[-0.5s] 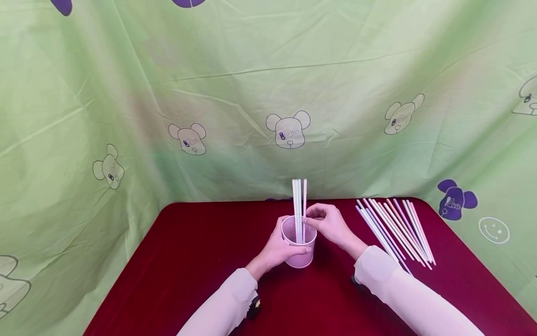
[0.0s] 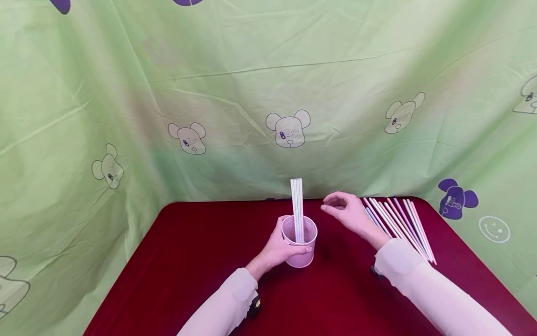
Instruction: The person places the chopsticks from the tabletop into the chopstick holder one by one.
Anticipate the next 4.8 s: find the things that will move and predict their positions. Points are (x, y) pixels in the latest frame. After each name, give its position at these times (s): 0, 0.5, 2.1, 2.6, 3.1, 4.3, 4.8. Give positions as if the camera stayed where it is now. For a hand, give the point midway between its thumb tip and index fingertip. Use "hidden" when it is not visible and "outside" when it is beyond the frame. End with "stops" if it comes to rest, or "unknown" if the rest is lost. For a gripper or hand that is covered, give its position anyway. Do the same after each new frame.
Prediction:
right hand: (329, 206) (372, 195) (430, 218) unknown

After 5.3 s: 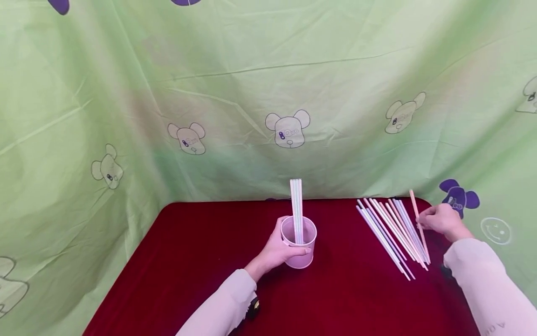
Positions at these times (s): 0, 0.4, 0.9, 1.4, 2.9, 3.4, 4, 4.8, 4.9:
peach-orange straw-like chopstick: (420, 227) (400, 210) (378, 202) (353, 191) (309, 203) (306, 208) (303, 212) stops
right hand: (426, 220) (406, 206) (383, 198) (359, 187) (314, 205) (311, 213) (308, 220) (337, 199) (344, 198)

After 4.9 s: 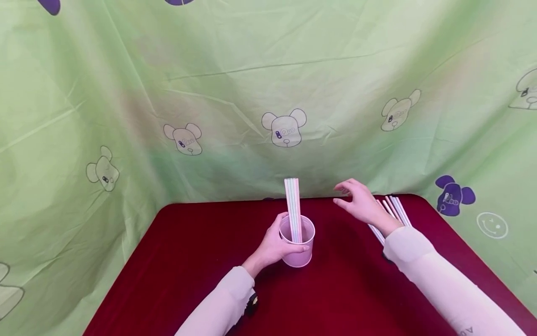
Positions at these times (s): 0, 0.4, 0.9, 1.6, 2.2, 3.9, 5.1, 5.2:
pale pink straw-like chopstick: (413, 229) (413, 229) (413, 229) (413, 229) (412, 229) hidden (359, 187) (352, 185)
right hand: (341, 196) (366, 196) (396, 205) (416, 216) (421, 221) unknown

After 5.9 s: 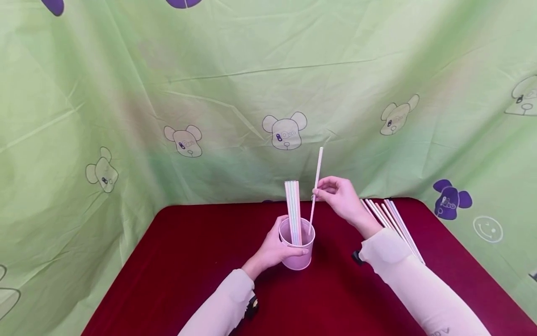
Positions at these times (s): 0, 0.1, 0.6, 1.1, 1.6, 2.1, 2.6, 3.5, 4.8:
pale pink straw-like chopstick: (315, 191) (313, 195) (308, 204) (308, 208) (306, 209) (303, 212) stops
right hand: (321, 190) (318, 194) (314, 202) (312, 208) (310, 213) (309, 220) (312, 217) (367, 192) (415, 221)

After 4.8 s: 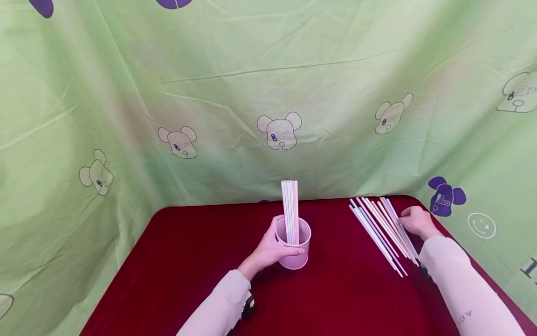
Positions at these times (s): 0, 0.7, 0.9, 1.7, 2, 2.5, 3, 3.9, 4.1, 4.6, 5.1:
pale mint straw-like chopstick: (403, 229) (404, 229) (404, 230) (418, 234) (413, 222) (385, 201) (356, 188) (311, 198) (308, 203) (303, 209) (300, 211)
right hand: (410, 219) (411, 222) (412, 224) (424, 225) (419, 214) (392, 193) (364, 182) (318, 195) (314, 202) (307, 212) (306, 216)

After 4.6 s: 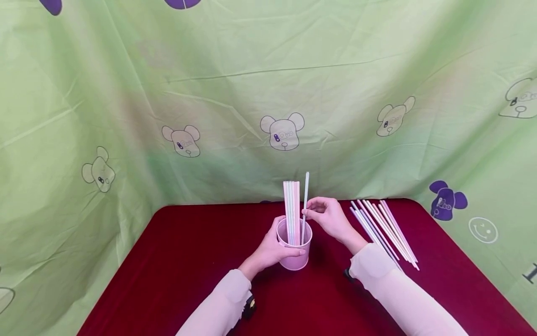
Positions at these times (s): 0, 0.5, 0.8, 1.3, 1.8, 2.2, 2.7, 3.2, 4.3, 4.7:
right hand: (309, 213) (308, 217) (308, 218) (307, 221) (309, 215) (327, 202) (360, 192) (386, 197) (408, 225) (409, 227)

